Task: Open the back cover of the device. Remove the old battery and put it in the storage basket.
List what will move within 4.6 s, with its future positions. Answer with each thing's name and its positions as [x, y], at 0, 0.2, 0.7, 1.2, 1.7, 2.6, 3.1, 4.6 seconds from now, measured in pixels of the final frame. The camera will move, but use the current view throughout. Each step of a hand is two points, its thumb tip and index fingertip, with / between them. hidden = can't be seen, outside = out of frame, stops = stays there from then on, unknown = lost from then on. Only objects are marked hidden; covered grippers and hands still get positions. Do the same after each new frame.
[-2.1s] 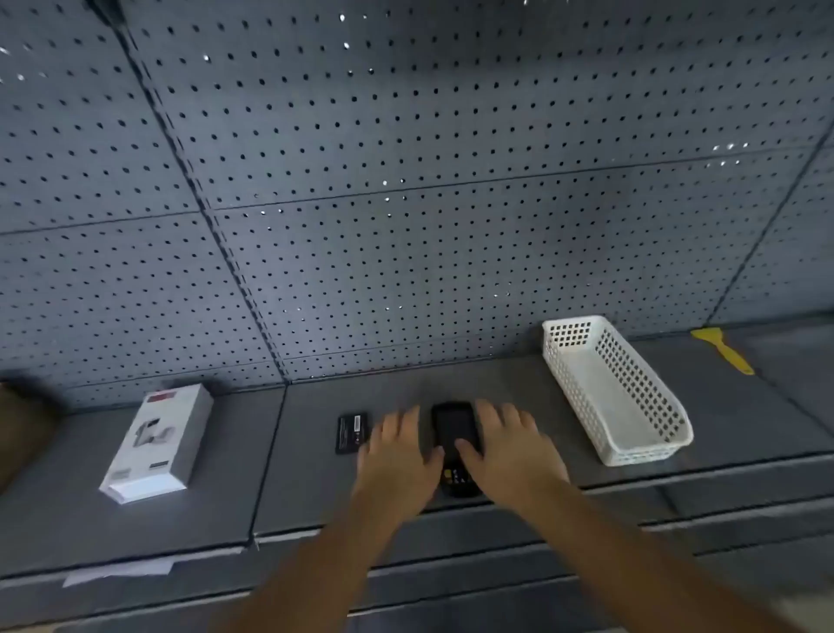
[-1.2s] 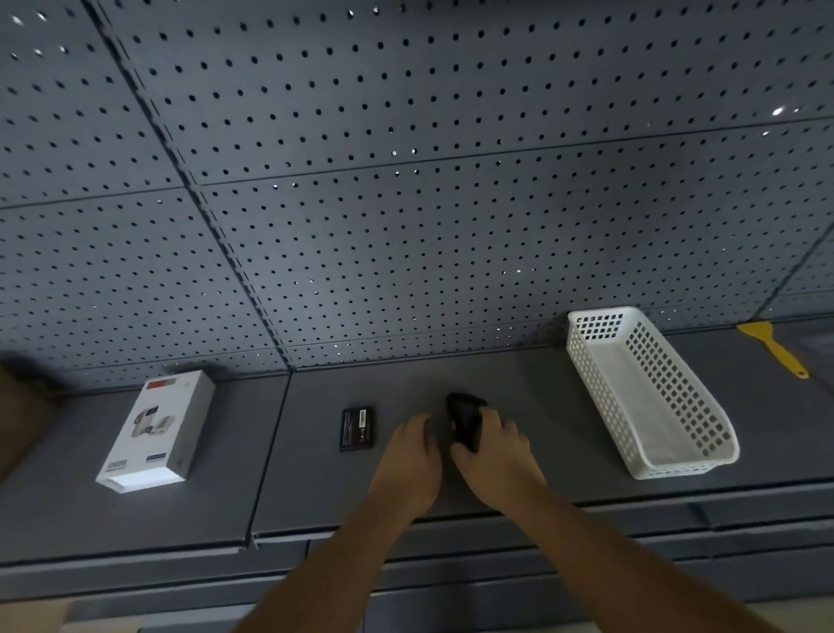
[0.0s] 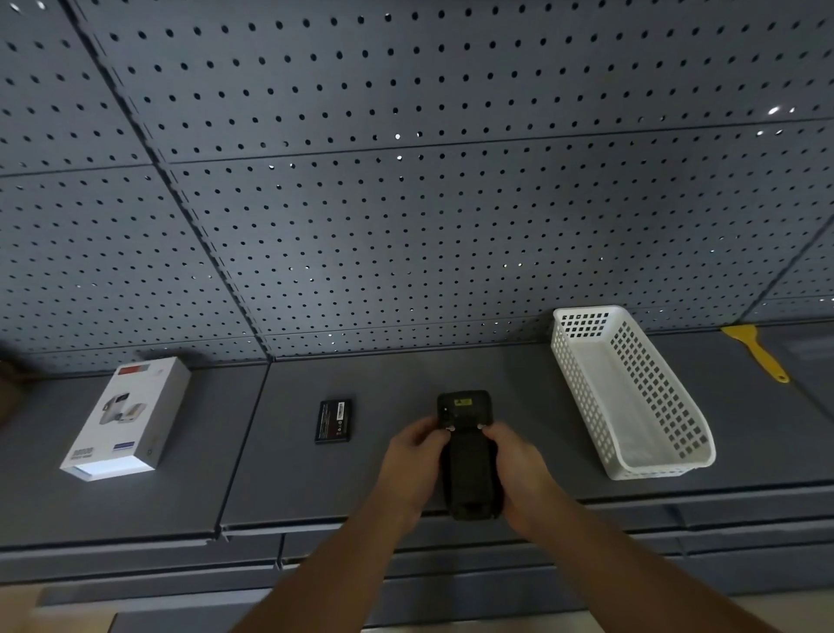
black handheld scanner device: [469, 454] [471, 453] [469, 453] [471, 454] [468, 453] [484, 456] [489, 455] [486, 446]
black back cover: [470, 472] [472, 471] [470, 470] [471, 472] [469, 470] [485, 472] [478, 460] [408, 458]
left hand: [448, 434]/[461, 422] [450, 431]/[462, 424] [448, 423]/[462, 426] [452, 422]/[465, 430] [447, 422]/[460, 427] [483, 499]/[493, 429] [477, 461]/[483, 415] [407, 434]/[407, 413]
right hand: [482, 431]/[461, 441] [485, 429]/[463, 441] [487, 428]/[464, 440] [485, 423]/[465, 434] [490, 420]/[457, 429] [507, 426]/[460, 434] [510, 427]/[465, 431] [514, 422]/[471, 427]

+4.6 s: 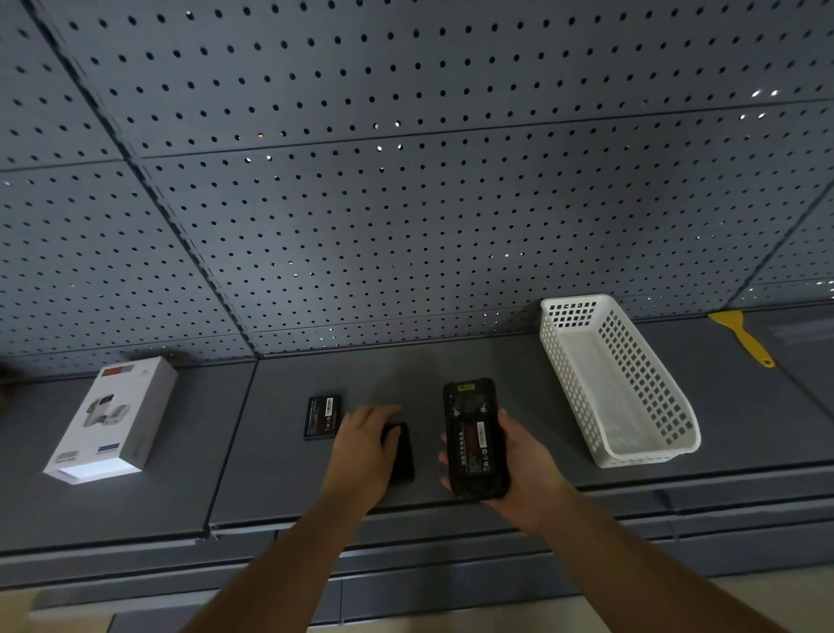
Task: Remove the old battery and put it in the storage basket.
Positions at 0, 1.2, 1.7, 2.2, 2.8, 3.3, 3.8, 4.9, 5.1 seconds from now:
black handheld scanner device: [474, 439] [482, 447] [489, 446] [499, 447] [580, 422] [718, 459] [800, 492] [516, 443] [470, 443]
black battery with label: [476, 446] [480, 456] [485, 451] [494, 454] [526, 370] [648, 380] hidden [615, 408] [615, 408]
left hand: [396, 428]/[396, 407] [473, 485]/[475, 444] [474, 478]/[505, 459] [491, 481]/[511, 461] [520, 373]/[519, 353] [643, 385]/[641, 375] [638, 412]/[641, 392] [421, 403]/[416, 375] [365, 426]/[355, 389]
right hand: [502, 413]/[459, 419] [500, 424]/[462, 435] [511, 420]/[468, 429] [524, 425]/[478, 430] [614, 401]/[568, 395] [769, 450]/[708, 428] outside/[790, 457] [549, 418]/[494, 422] [498, 417]/[449, 423]

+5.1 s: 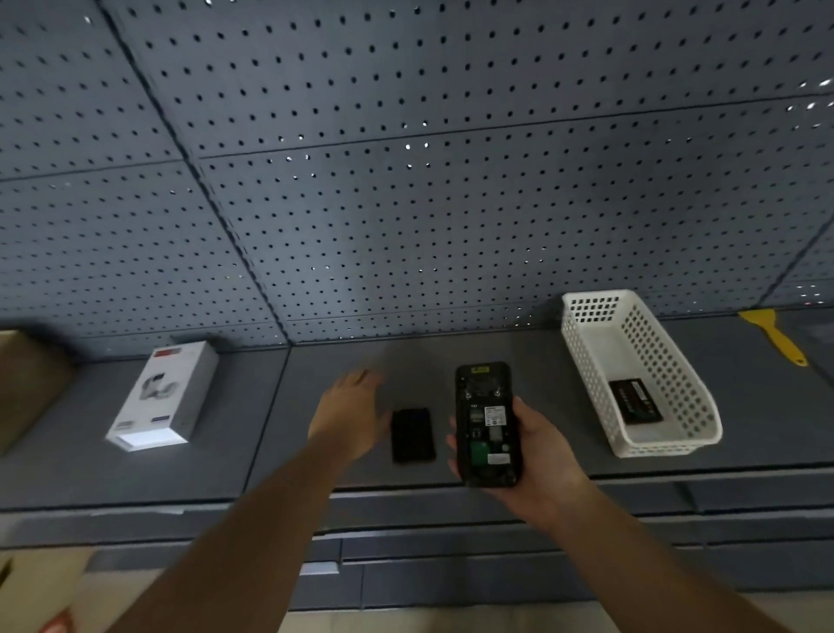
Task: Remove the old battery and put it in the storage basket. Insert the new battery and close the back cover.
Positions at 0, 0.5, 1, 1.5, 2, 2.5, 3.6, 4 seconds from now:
black handheld scanner device: [487, 424] [465, 419] [464, 413] [469, 414] [474, 420] [478, 427] [482, 425] [487, 421]
black battery with label: [351, 399] [355, 398] [363, 396] [441, 415] [467, 438] [473, 436] [481, 431] [486, 426]
left hand: [389, 409]/[379, 374] [360, 418]/[355, 374] [378, 414]/[367, 375] [457, 437]/[452, 388] [485, 468]/[481, 416] [483, 457]/[481, 412] [423, 440]/[403, 390] [426, 468]/[416, 404]
right hand: [515, 401]/[467, 405] [487, 397]/[448, 404] [486, 390]/[445, 398] [488, 390]/[446, 393] [493, 397]/[449, 400] [498, 403]/[452, 405] [481, 426]/[472, 412] [494, 412]/[478, 409]

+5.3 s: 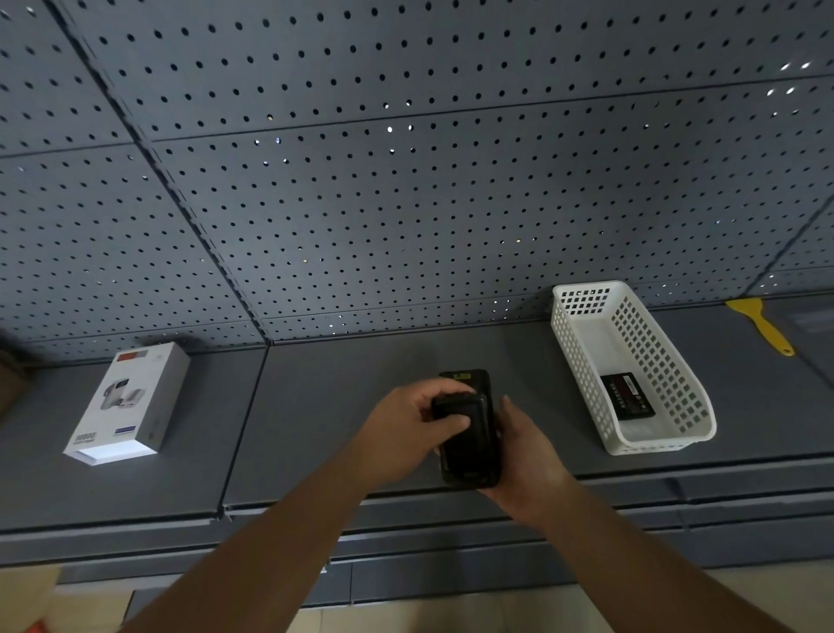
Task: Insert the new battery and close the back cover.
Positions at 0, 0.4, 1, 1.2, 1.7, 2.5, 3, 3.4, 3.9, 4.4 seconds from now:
black handheld scanner device: [469, 428] [471, 432] [471, 432] [472, 432] [472, 426] [465, 439] [461, 449] [464, 457] [460, 461] [457, 458]
black back cover: [464, 436] [468, 443] [472, 447] [472, 448] [473, 447] [465, 461] [463, 468] [464, 476] [459, 479] [456, 476]
left hand: [461, 419]/[474, 396] [468, 431]/[478, 394] [475, 448]/[471, 394] [474, 449]/[472, 393] [466, 430]/[452, 411] [452, 431]/[456, 436] [448, 420]/[452, 431] [448, 424]/[457, 433] [447, 431]/[457, 440] [443, 432]/[450, 435]
right hand: [506, 399]/[455, 405] [506, 402]/[454, 409] [491, 401]/[456, 409] [488, 402]/[457, 411] [486, 407]/[462, 406] [469, 442]/[455, 433] [478, 419]/[461, 430] [478, 427]/[462, 441] [480, 435]/[462, 442] [475, 435]/[459, 436]

